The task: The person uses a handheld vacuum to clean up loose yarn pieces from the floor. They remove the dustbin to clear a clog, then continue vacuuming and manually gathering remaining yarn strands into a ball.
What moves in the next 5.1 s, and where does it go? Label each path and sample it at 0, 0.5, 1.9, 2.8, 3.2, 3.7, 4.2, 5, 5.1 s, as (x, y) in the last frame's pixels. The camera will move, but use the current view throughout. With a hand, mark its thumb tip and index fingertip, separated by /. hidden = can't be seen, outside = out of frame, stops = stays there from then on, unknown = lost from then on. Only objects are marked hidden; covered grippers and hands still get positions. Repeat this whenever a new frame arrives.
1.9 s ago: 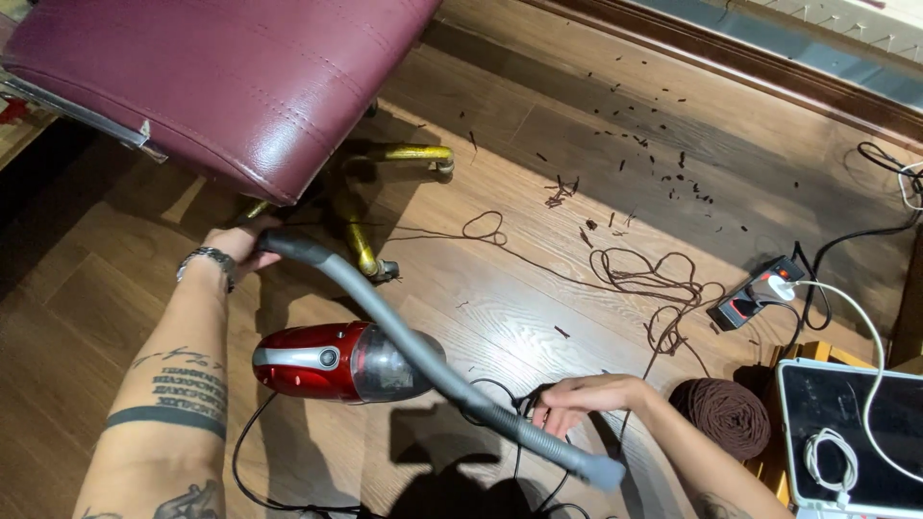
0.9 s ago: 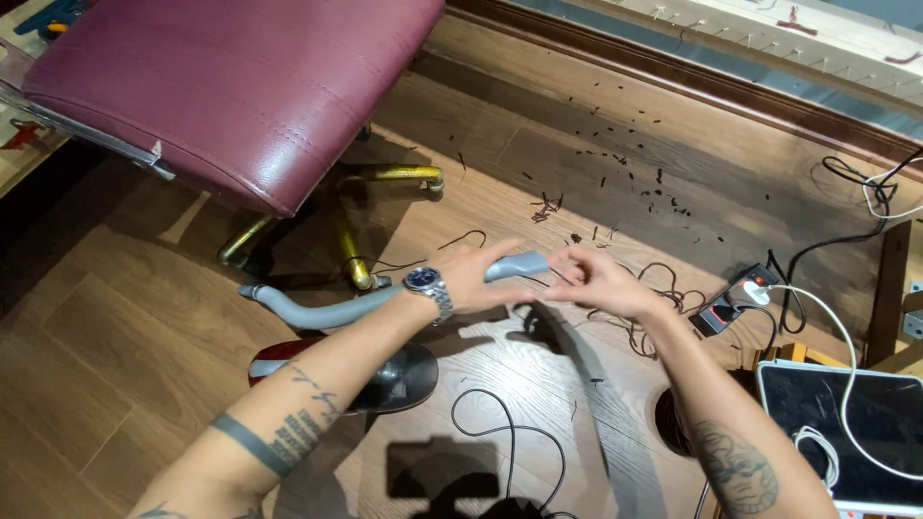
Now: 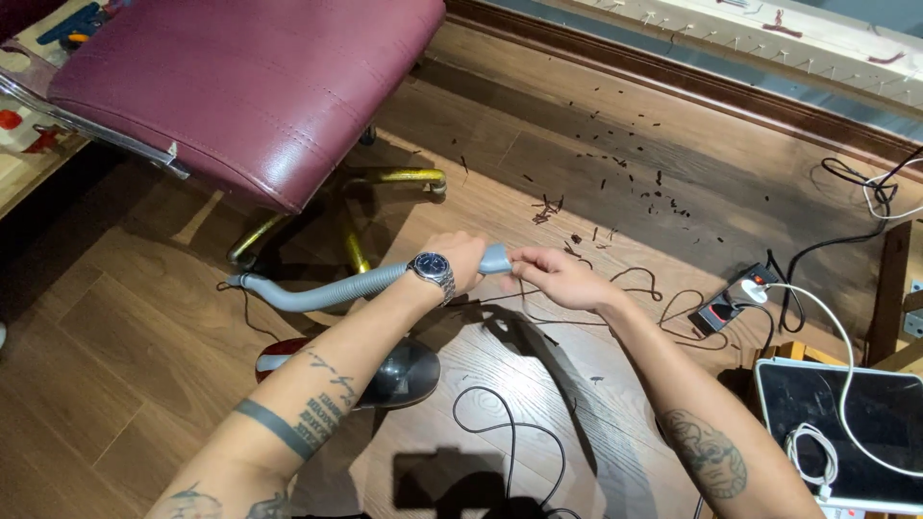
grey vacuum hose: (361, 284) (325, 290) (358, 288) (352, 283) (292, 293) (342, 306) (315, 320) (364, 308) (344, 315)
loose brown yarn strand: (635, 293) (617, 296) (662, 296) (658, 303) (649, 305) (641, 297) (631, 296) (641, 286) (635, 283)
left hand: (483, 272)/(474, 260) (437, 269)/(433, 252) (478, 267)/(476, 246) (466, 260)/(464, 236) (395, 257)/(392, 238) (462, 268)/(455, 246) (439, 281)/(427, 259) (505, 303)/(509, 268) (485, 291)/(480, 255)
right hand: (518, 268)/(500, 266) (735, 276)/(734, 278) (520, 262)/(512, 278) (548, 253)/(536, 265) (784, 288)/(773, 284) (495, 265)/(486, 251) (680, 283)/(686, 270) (548, 314)/(541, 328) (613, 331)/(612, 338)

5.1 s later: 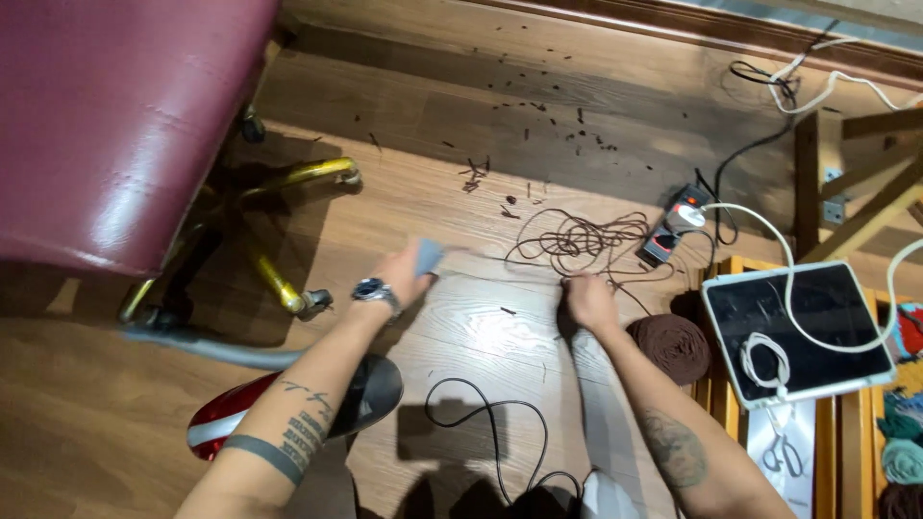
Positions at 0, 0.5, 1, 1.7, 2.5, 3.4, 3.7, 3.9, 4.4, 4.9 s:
grey vacuum hose: (274, 359) (254, 369) (201, 379) stops
brown yarn ball: (669, 349) (667, 352) (618, 346) (472, 240) (426, 287) (419, 324) (395, 230) (408, 296) (396, 288) (391, 288)
loose brown yarn strand: (580, 242) (606, 251) (606, 251) (584, 255) (561, 282) (559, 260) (539, 253) (522, 281) stops
left hand: (431, 278)/(417, 241) (433, 289)/(423, 261) (536, 298)/(521, 226) (427, 171)/(476, 171) (475, 237)/(443, 225) (454, 267)/(444, 254) (388, 167)/(436, 188) (444, 250)/(426, 238) (443, 247)/(421, 235) (436, 260)/(413, 248)
right hand: (568, 283)/(569, 290) (623, 378)/(641, 309) (553, 274)/(551, 237) (515, 299)/(521, 315) (511, 220)/(512, 229) (501, 233)/(487, 233) (455, 322)/(453, 339) (497, 223)/(485, 238) (463, 207)/(475, 222) (476, 209)/(477, 231)

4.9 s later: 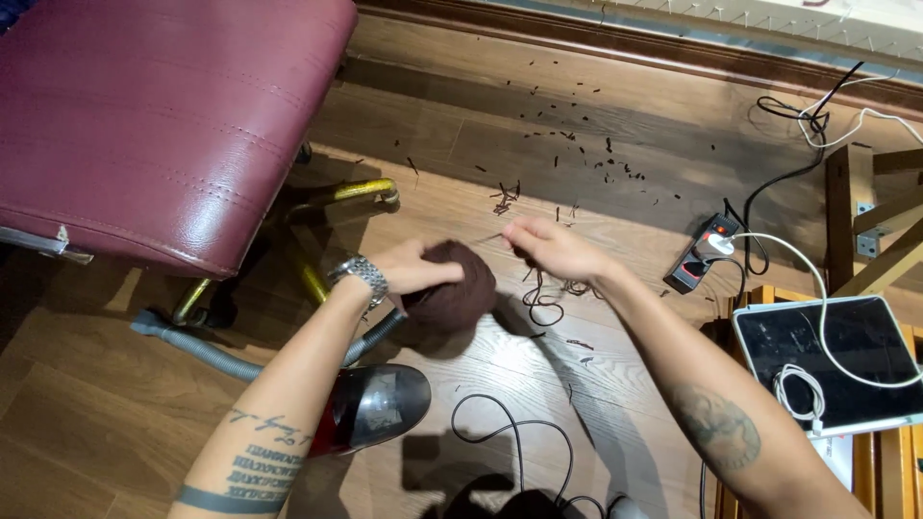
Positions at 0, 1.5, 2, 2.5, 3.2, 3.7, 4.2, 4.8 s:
brown yarn ball: (450, 287) (477, 286) (475, 286) (479, 293) (477, 199) (467, 183) (482, 183) (483, 187)
loose brown yarn strand: (545, 298) (538, 316) (526, 324) (512, 238) hidden hidden hidden hidden
left hand: (470, 274)/(445, 263) (494, 267)/(479, 265) (492, 274)/(462, 253) (490, 290)/(467, 251) (431, 179)/(487, 190) (414, 151)/(460, 173) (419, 152)/(477, 181) (427, 156)/(475, 184)
right hand: (507, 228)/(508, 250) (519, 219)/(526, 240) (527, 227)/(532, 241) (518, 229)/(528, 241) (513, 249)/(505, 263) (530, 213)/(525, 197) (535, 200)/(533, 194) (534, 205)/(522, 199)

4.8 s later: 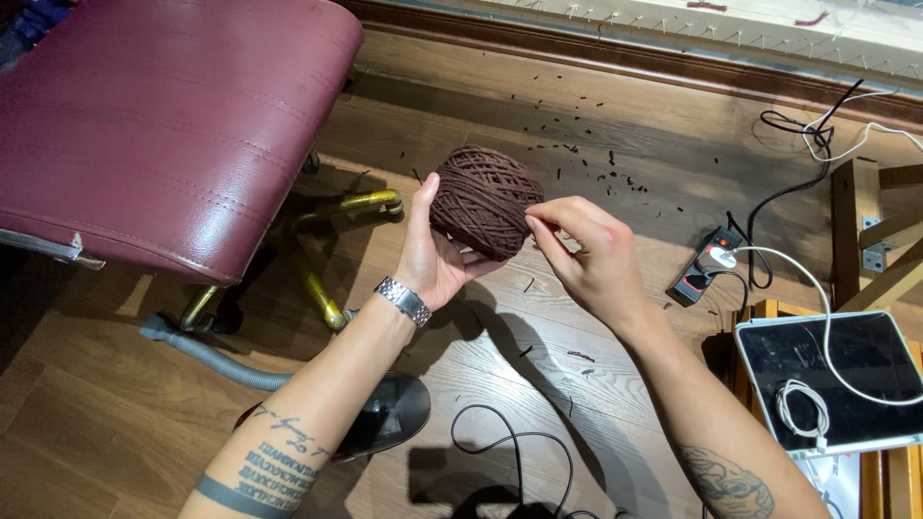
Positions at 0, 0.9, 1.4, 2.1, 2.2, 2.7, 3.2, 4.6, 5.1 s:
brown yarn ball: (485, 202) (483, 211) (489, 212) (508, 193) (518, 178) (616, 152) (800, 341) outside outside
left hand: (429, 172)/(477, 199) (437, 171)/(458, 199) (470, 179)/(449, 203) (471, 142)/(483, 187) (484, 125)/(492, 174) (606, 85)/(578, 141) (880, 272)/(795, 298) (765, 412)/(731, 412) (698, 371)/(674, 377)
right hand: (533, 220)/(522, 215) (535, 234)/(526, 232) (551, 243)/(558, 244) (545, 229)/(549, 235) (564, 203)/(557, 205) (659, 201)/(660, 225) (912, 389)/outside outside (761, 489)/(776, 495)

